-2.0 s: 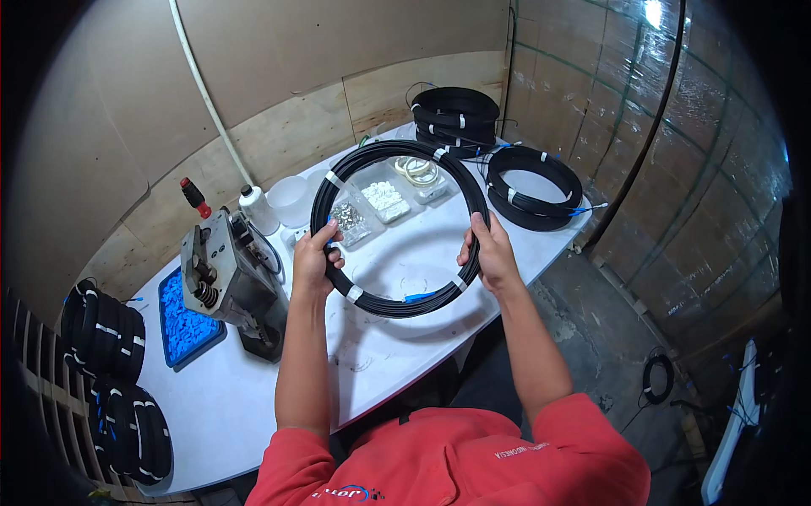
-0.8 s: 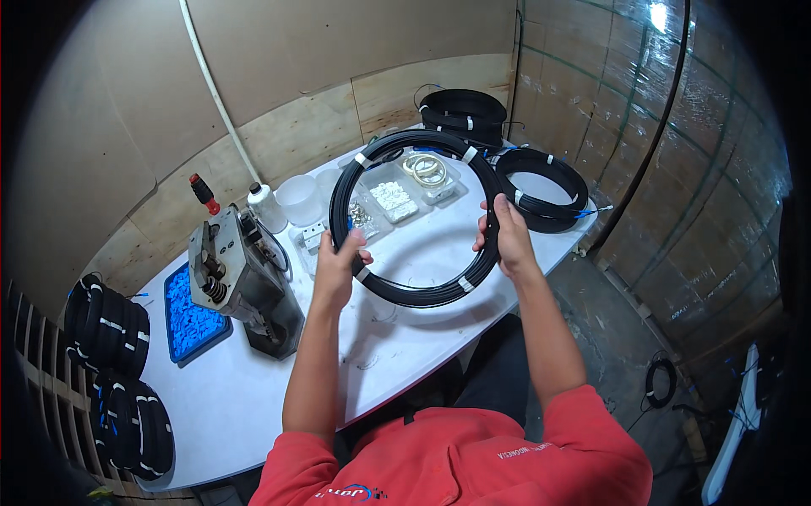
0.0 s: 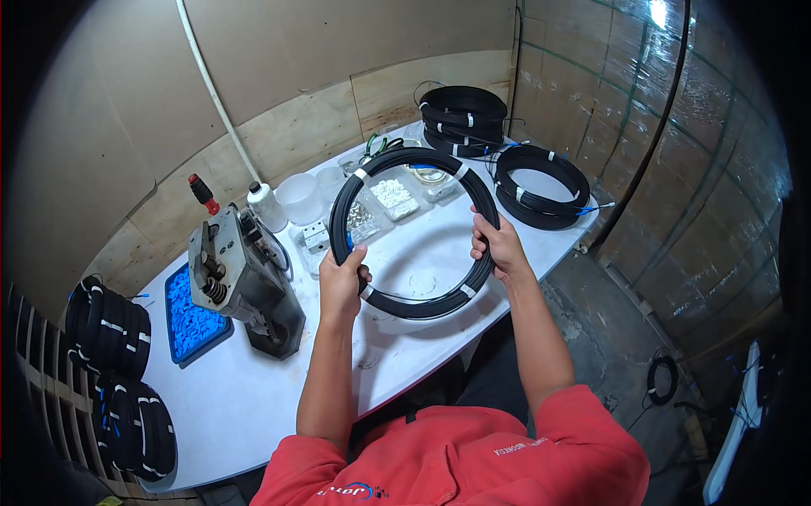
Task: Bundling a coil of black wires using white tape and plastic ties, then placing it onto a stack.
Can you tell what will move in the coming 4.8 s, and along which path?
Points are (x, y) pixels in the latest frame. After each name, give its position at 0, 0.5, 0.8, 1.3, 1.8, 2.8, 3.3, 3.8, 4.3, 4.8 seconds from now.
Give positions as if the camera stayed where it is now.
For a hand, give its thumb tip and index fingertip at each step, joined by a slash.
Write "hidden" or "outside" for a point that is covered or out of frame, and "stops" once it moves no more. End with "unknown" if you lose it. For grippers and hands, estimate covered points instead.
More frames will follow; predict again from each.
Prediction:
black wire coil with white tape bands: (413, 233) (434, 246) (417, 222) (411, 224) (413, 234) (417, 219) (414, 228) (413, 236) (415, 240) (417, 214)
left hand: (363, 245)/(358, 250) (383, 224)/(374, 222) (344, 217)/(340, 233) (342, 229)/(347, 239) (335, 226)/(335, 220) (352, 222)/(353, 234) (358, 234)/(350, 237) (349, 237)/(350, 238) (325, 228)/(333, 215) (341, 236)/(344, 249)
right hand: (478, 212)/(472, 210) (466, 188)/(459, 182) (483, 186)/(471, 183) (475, 206)/(476, 206) (489, 205)/(493, 191) (492, 190)/(481, 200) (486, 204)/(477, 210) (480, 209)/(486, 195) (502, 202)/(486, 189) (492, 200)/(487, 207)

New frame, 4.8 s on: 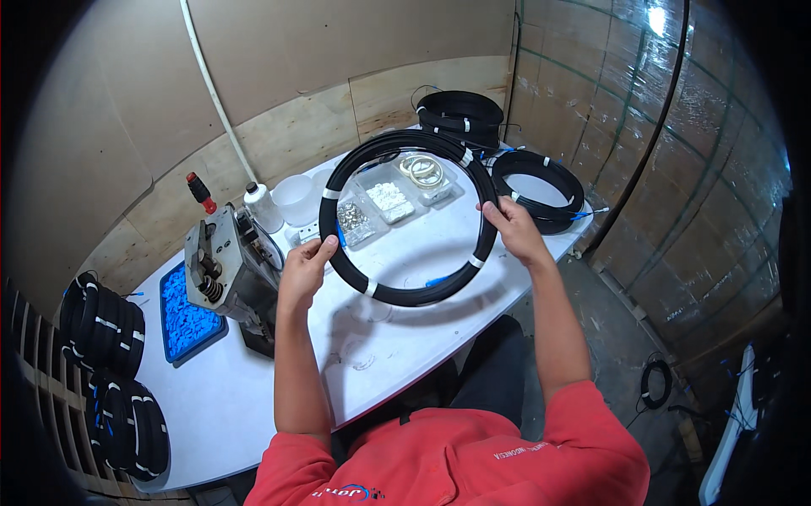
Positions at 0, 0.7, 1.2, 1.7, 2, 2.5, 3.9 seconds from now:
black wire coil with white tape bands: (408, 218) (398, 230) (404, 247) (417, 239) (402, 244) (422, 252) (399, 242)
left hand: (333, 240)/(336, 253) (335, 236)/(333, 243) (311, 231)/(321, 221) (347, 247)/(347, 257) (347, 244)/(339, 252) (347, 224)/(357, 231) (342, 237)/(339, 246)
right hand: (483, 205)/(478, 211) (473, 200)/(459, 207) (492, 222)/(470, 201) (491, 204)/(478, 216) (467, 224)/(464, 221) (460, 205)/(456, 194) (461, 226)/(460, 217)

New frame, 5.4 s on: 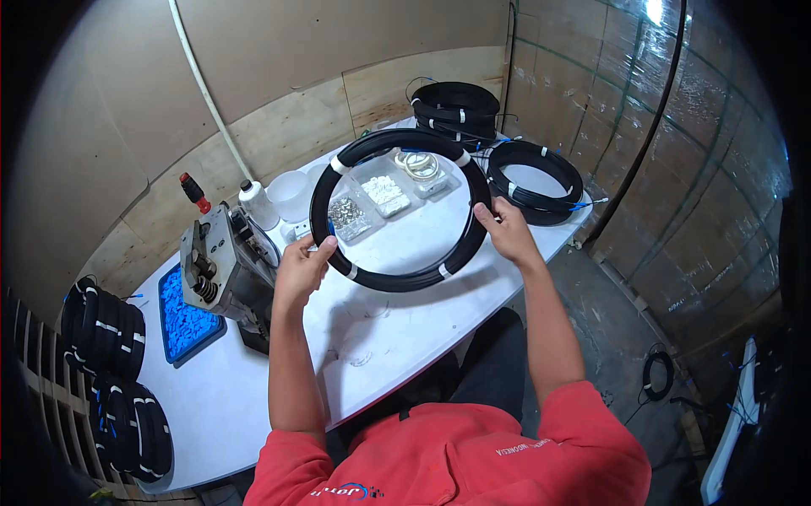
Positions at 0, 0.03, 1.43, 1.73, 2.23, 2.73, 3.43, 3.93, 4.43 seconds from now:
black wire coil with white tape bands: (400, 210) (400, 212) (401, 225) (411, 221) (406, 238) (403, 244) (353, 267) (274, 345) (232, 410)
left hand: (332, 237)/(335, 241) (334, 237)/(335, 247) (296, 226)/(326, 230) (340, 240)/(340, 256) (347, 239)/(343, 248) (341, 241)/(329, 218) (267, 294)/(286, 311) (242, 395)/(239, 397) (217, 466)/(210, 456)
right hand: (473, 210)/(471, 214) (475, 204)/(470, 210) (477, 228)/(473, 189) (487, 191)/(480, 202) (465, 223)/(469, 215) (471, 219)/(478, 203) (439, 226)/(427, 235) (337, 261)/(324, 278) (256, 309)/(252, 330)

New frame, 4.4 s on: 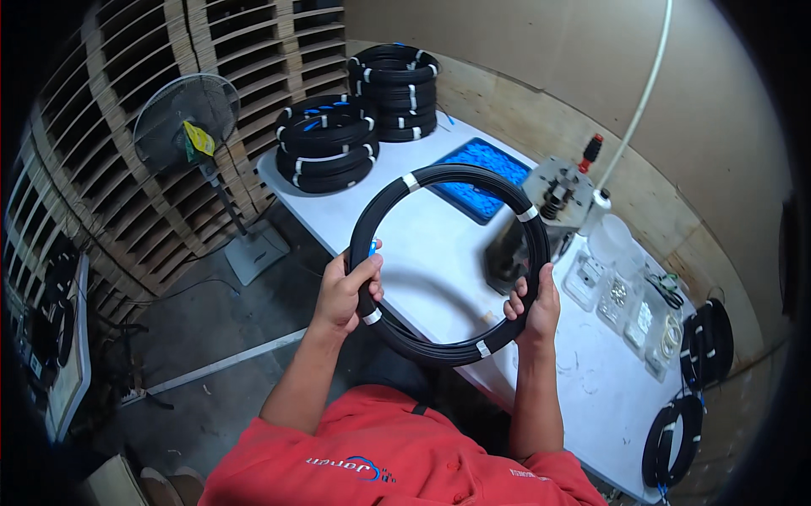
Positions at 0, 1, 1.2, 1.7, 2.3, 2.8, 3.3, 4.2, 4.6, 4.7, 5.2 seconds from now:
black wire coil with white tape bands: (449, 263) (329, 101) (330, 117) stops
left hand: (380, 257)/(379, 245) (285, 99)/(287, 99) (288, 110)/(284, 112) (281, 108)/(283, 110) (270, 112)/(283, 113) (265, 129)/(280, 132) (269, 128)/(283, 129) (273, 120)/(274, 116) stops
right hand: (553, 262)/(525, 261) (376, 89)/(383, 88) (370, 101)/(378, 107) (377, 99)/(382, 107) (379, 103)/(382, 107) (388, 123)/(377, 128) (386, 123)/(377, 128) (377, 110)/(386, 108) stops

